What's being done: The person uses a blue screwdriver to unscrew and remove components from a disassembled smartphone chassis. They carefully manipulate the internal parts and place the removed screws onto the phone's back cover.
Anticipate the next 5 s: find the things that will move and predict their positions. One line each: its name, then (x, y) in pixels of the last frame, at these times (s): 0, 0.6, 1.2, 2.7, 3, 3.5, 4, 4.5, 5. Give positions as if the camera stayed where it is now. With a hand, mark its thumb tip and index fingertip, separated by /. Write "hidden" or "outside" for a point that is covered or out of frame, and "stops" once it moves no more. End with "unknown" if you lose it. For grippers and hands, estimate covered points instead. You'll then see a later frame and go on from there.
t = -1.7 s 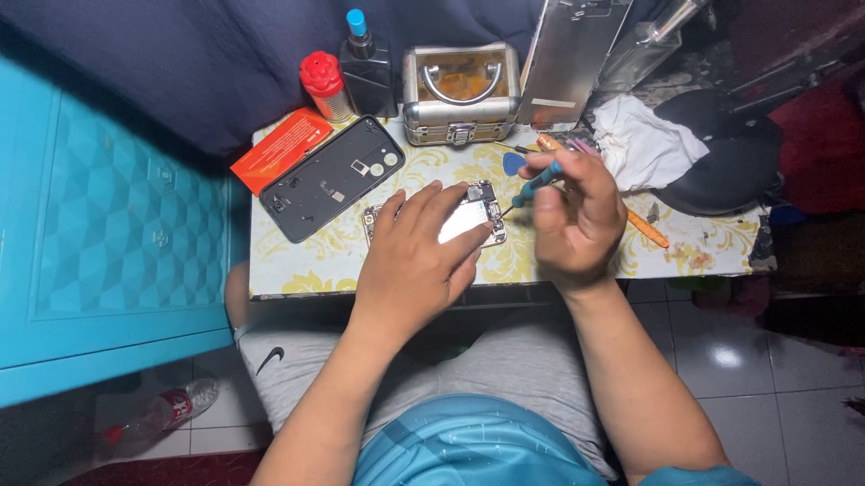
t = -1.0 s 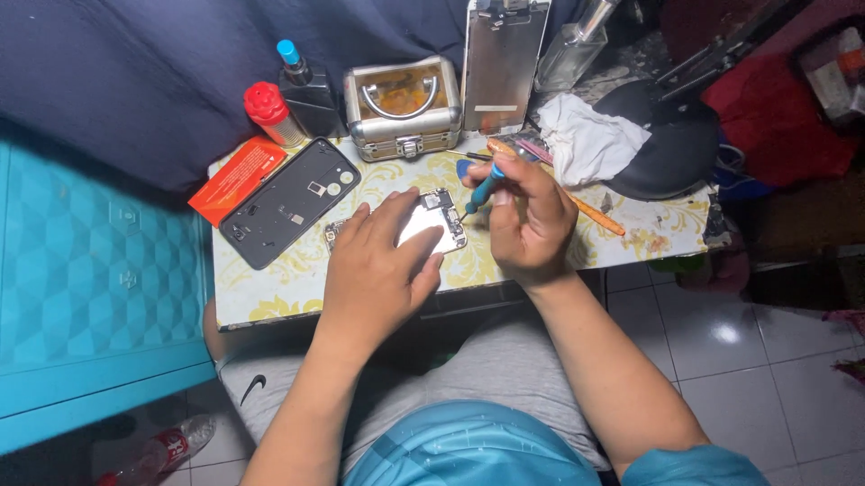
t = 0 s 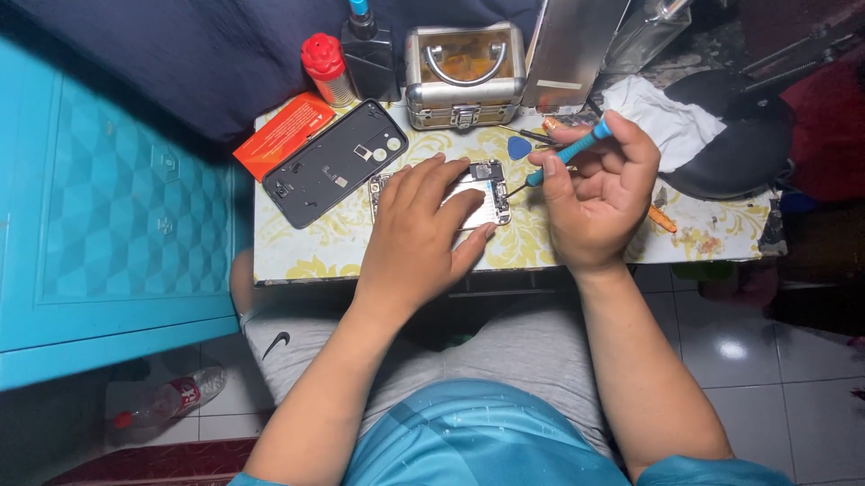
left hand: (492, 223)/(477, 199) (484, 214)/(474, 204) (318, 160)/(319, 152) (259, 195)/(258, 182) (282, 196)/(268, 185) (264, 173)/(250, 163) (319, 175)/(302, 160) (328, 179)/(312, 165) (331, 169)/(325, 171)
right hand: (553, 158)/(616, 117) (545, 151)/(606, 113) (547, 147)/(607, 126) (563, 146)/(584, 121) (566, 146)/(588, 121) (568, 146)/(592, 121) (569, 148)/(594, 121) (571, 149)/(631, 109) (545, 167)/(546, 117)

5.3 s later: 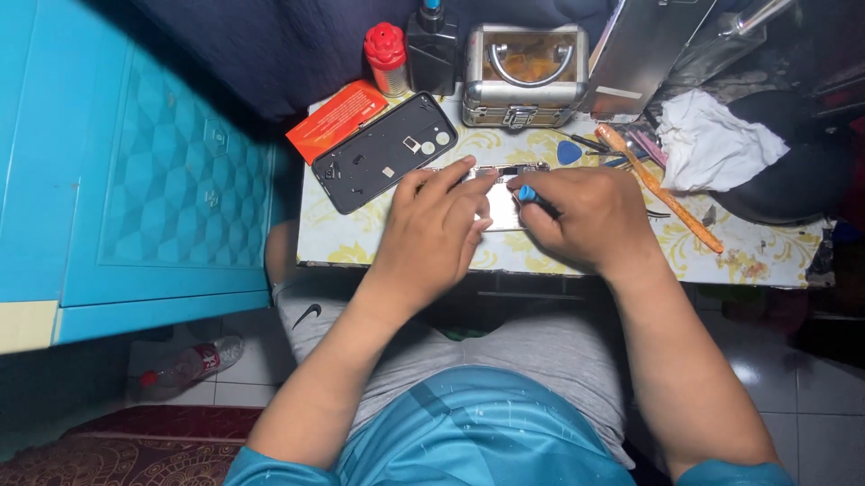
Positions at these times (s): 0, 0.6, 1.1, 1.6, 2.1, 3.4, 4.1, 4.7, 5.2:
blue screwdriver: (530, 197) (526, 199) (539, 197) (550, 195) (620, 194) (542, 208) (538, 206) (537, 201) (538, 199)
left hand: (491, 219)/(480, 212) (491, 210)/(481, 206) (497, 211)/(485, 208) (493, 206)/(481, 207) (380, 150)/(378, 154) (510, 189)/(509, 181) (505, 187)/(507, 181) (509, 193)/(505, 171) (507, 194)/(503, 163)
right hand: (522, 195)/(515, 184) (522, 190)/(521, 184) (506, 200)/(524, 173) (546, 198)/(545, 176) (623, 184)/(603, 173) (546, 187)/(529, 184) (541, 187)/(526, 183) (543, 188)/(520, 173) (544, 188)/(519, 174)

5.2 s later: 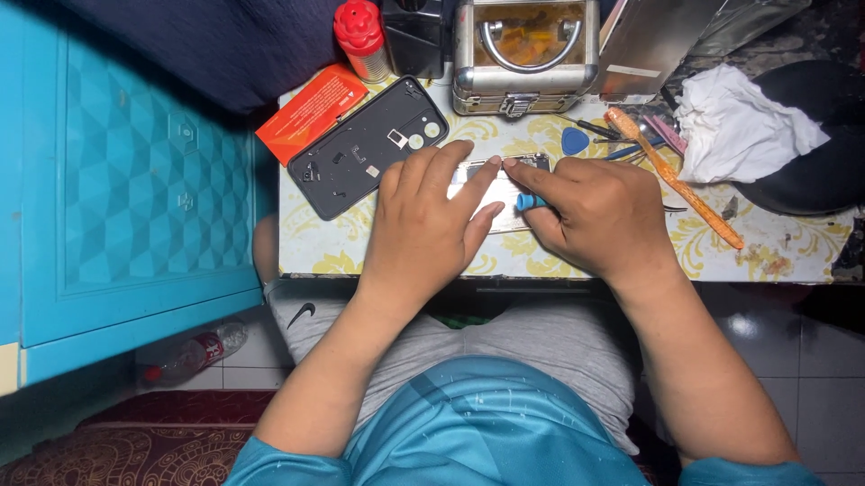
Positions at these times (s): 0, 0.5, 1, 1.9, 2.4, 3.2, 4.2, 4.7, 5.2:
blue screwdriver: (532, 201) (689, 182) (675, 146) (618, 160) (604, 164) (589, 167) (600, 158) stops
left hand: (498, 201)/(492, 165) (513, 222)/(498, 160) (514, 226)/(500, 179) (525, 247)/(499, 220) (522, 242)/(495, 219) (521, 236)/(496, 217) (518, 241)/(494, 219) (552, 231)/(510, 221) (557, 228)/(526, 198)
right hand: (539, 189)/(511, 173) (708, 173)/(686, 140) (618, 140)/(755, 103) (576, 172)/(663, 139) (567, 180)/(639, 143) (589, 175)/(625, 148) (601, 171)/(639, 134) stops

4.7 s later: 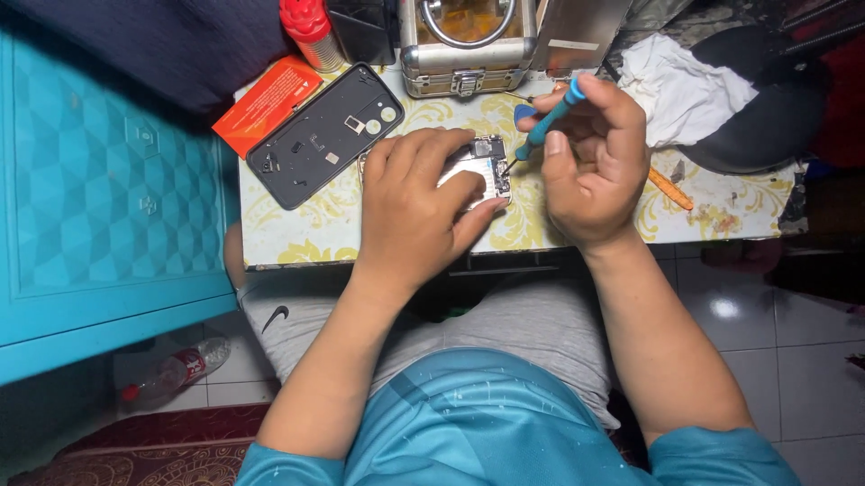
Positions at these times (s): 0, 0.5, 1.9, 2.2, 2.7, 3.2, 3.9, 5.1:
blue screwdriver: (546, 124) (551, 124) (557, 122) (556, 128) (554, 113) (529, 130) (530, 131) (564, 113)
left hand: (508, 196)/(468, 191) (514, 194)/(483, 168) (504, 188)/(483, 169) (494, 181)/(478, 182) (442, 167)/(437, 169) (427, 175)/(431, 176) (437, 202)/(435, 189) (493, 169)/(475, 160)
right hand: (546, 138)/(578, 92) (551, 137)/(579, 98) (542, 131)/(597, 93) (544, 137)/(605, 97) (539, 120)/(596, 81) (522, 136)/(552, 105) (529, 133)/(556, 100) (574, 112)/(628, 69)

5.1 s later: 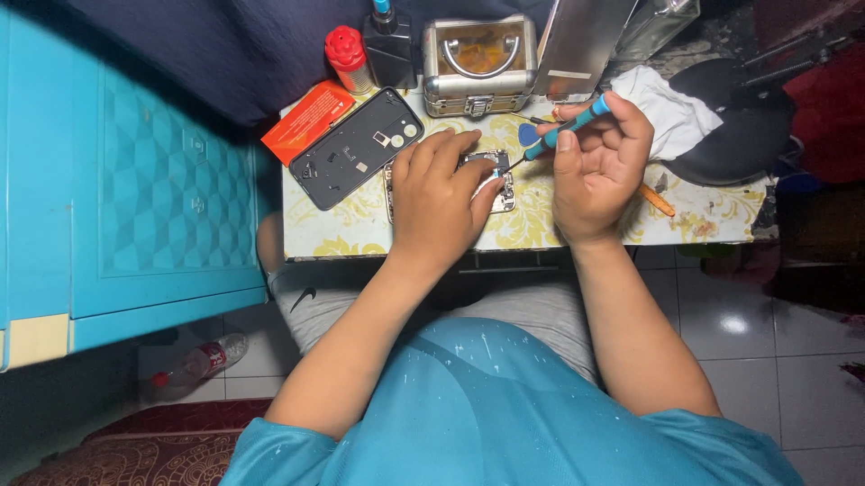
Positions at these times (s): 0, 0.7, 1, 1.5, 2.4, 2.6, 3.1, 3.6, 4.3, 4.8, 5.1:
blue screwdriver: (560, 132) (567, 128) (571, 128) (577, 128) (567, 137) (554, 136) (555, 131) (557, 135) (580, 143) (535, 199) (535, 179)
small metal bracket: (349, 153) (349, 153) (349, 153) (349, 153) (349, 153) (349, 153) hidden hidden hidden (494, 179) (493, 169)
left hand: (500, 177)/(485, 169) (505, 202)/(504, 178) (506, 200)/(502, 182) (482, 197)/(461, 194) (392, 184)/(371, 164) (346, 197)/(316, 162) (341, 153)/(335, 141) (348, 160)/(341, 149) (421, 169)/(421, 171) (493, 184)/(483, 194) (494, 173)/(491, 160)
right hand: (567, 132)/(611, 98) (573, 126)/(612, 94) (579, 127)/(617, 96) (583, 128)/(622, 96) (567, 134)/(602, 107) (552, 131)/(580, 105) (554, 136)/(582, 106) (554, 138)/(582, 107) (575, 158)/(576, 121) (501, 171)/(505, 164) (504, 165)/(502, 165)

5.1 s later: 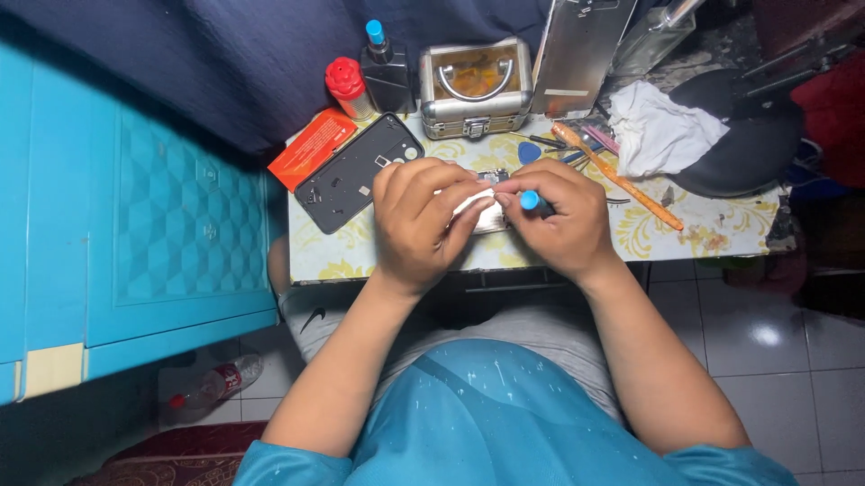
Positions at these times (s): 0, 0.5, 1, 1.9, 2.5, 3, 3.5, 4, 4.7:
blue screwdriver: (532, 203) (559, 195) (558, 196) (543, 211) (535, 220) (529, 221) (538, 212) (527, 214) (561, 224)
left hand: (489, 200)/(486, 186) (508, 204)/(505, 184) (504, 207)/(502, 188) (496, 208)/(498, 191) (501, 204)/(502, 191) (514, 224)/(508, 194) (516, 240)/(508, 203) (516, 243)/(509, 206) (511, 236)/(500, 201)
right hand: (501, 190)/(499, 189) (515, 200)/(515, 196) (528, 191)/(517, 197) (547, 192)/(535, 186) (530, 206)/(526, 203) (528, 208)/(522, 205) (536, 197)/(526, 189) (530, 200)/(511, 188) (558, 199)/(543, 182)

